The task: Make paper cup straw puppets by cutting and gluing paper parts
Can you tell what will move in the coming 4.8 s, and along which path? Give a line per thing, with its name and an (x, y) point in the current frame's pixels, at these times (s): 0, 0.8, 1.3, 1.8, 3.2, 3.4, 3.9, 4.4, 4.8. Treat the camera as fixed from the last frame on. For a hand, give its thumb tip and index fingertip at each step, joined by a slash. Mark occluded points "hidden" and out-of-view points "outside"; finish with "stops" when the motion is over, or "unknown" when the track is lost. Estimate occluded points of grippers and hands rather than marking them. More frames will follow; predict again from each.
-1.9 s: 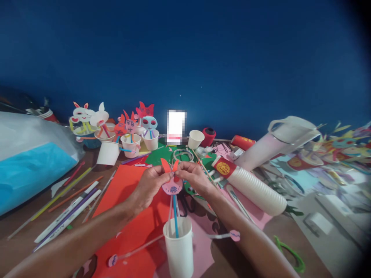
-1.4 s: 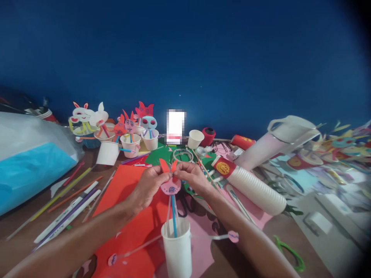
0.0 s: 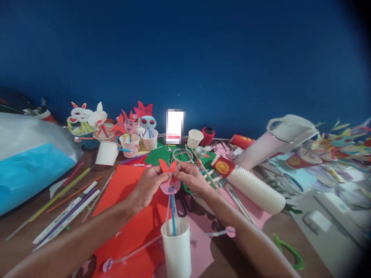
left hand: (174, 173)/(174, 171) (174, 173)/(176, 169) (174, 173)/(176, 170) (168, 170)/(169, 170) (167, 169)/(167, 171) stops
right hand: (175, 174)/(177, 177) (177, 170)/(178, 175) (175, 172)/(179, 175) (176, 170)/(179, 174) (176, 170)/(179, 173) (176, 169)/(177, 172) (179, 165)/(180, 173) (174, 171)/(178, 174) (173, 173)/(176, 177)

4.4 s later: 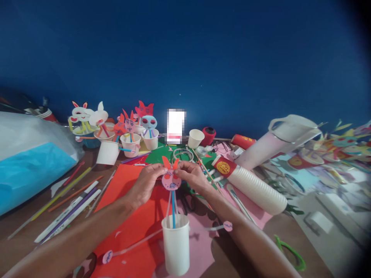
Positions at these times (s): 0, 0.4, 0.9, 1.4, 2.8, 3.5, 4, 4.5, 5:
paper cup straw puppet with pink face: (175, 223) (175, 226) (174, 226) (172, 226) (171, 223) (172, 223) (174, 224) (168, 232) (157, 238)
orange paper ear piece: (166, 162) (164, 163) (163, 164) (163, 166) (161, 165) (156, 158) (155, 154) (151, 151) (134, 149)
left hand: (168, 168)/(168, 171) (169, 168)/(166, 173) (167, 170)/(163, 174) (167, 171)/(165, 172) (166, 168)/(162, 171) (161, 160)/(159, 163) (159, 157)/(157, 159) (155, 156)/(152, 158) (139, 154)/(139, 156)
right hand: (175, 171)/(178, 174) (174, 173)/(176, 177) (174, 174)/(177, 178) (174, 175)/(175, 179) (174, 175)/(174, 178) (175, 175)/(177, 179) (175, 174)/(177, 179) (171, 175)/(175, 180) (154, 175)/(155, 179)

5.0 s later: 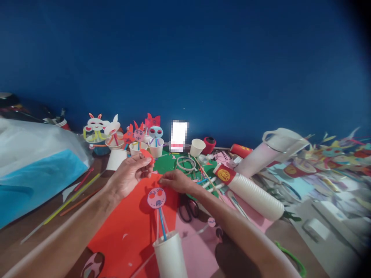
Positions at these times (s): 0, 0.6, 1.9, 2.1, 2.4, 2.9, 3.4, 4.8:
orange paper ear piece: (147, 156) (149, 161) (150, 161) (150, 162) (152, 164) (154, 166) (156, 168) (159, 170)
black-handled scissors: (187, 207) (185, 204) (198, 169) (185, 170) (177, 181) (174, 180) (174, 182) (175, 183)
left hand: (152, 160)/(151, 162) (153, 165)/(152, 168) (155, 166)/(153, 171) (156, 167)/(155, 170) (156, 168)/(155, 171) (159, 171)/(158, 172) (162, 173)/(159, 175) (161, 173)/(163, 174)
right hand: (161, 181)/(162, 185) (181, 206)/(188, 194) (201, 176)/(193, 166) (191, 181)/(180, 171) (174, 195)/(174, 189) (174, 195)/(170, 187) (172, 197)/(170, 189) (173, 198)/(174, 193)

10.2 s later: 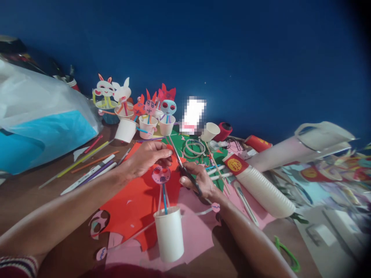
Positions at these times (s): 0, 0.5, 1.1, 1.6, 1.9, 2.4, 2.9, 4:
orange paper ear piece: (170, 151) (170, 152) (169, 155) (169, 161) (168, 162) (167, 164) (166, 164) (163, 156)
black-handled scissors: (181, 165) (181, 165) (180, 167) (180, 169) (180, 169) (179, 168) (180, 168) (196, 163)
left hand: (173, 153)/(171, 156) (173, 154)/(171, 158) (172, 157)/(171, 160) (172, 159)/(170, 162) (171, 158)/(169, 161) (172, 161)/(169, 164) (171, 161)/(168, 164) (167, 153)/(164, 158)
right hand: (179, 180)/(180, 176) (180, 180)/(178, 174) (180, 181)/(178, 176) (179, 185)/(180, 179) (179, 184)/(180, 178) (179, 182)/(179, 177) (178, 185)/(180, 179) (190, 168)/(190, 160)

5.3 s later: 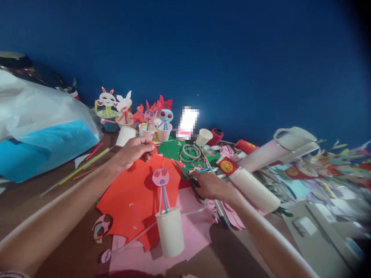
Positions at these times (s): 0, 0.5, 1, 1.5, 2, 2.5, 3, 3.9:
orange paper ear piece: (154, 151) (147, 159) (152, 164) (152, 163) (161, 158) (165, 156) stops
left hand: (156, 147)/(153, 150) (149, 156)/(145, 156) (153, 161)/(150, 162) (152, 159)/(150, 160) (160, 155)/(158, 155) (165, 153)/(165, 154) (167, 154)/(165, 155) (167, 157)/(166, 156)
right hand: (197, 187)/(191, 178) (193, 184)/(191, 174) (188, 172)/(187, 172) (159, 173)/(162, 176) (169, 163)/(173, 168) (172, 163)/(176, 166) (171, 163)/(176, 167) (169, 165)/(169, 165)

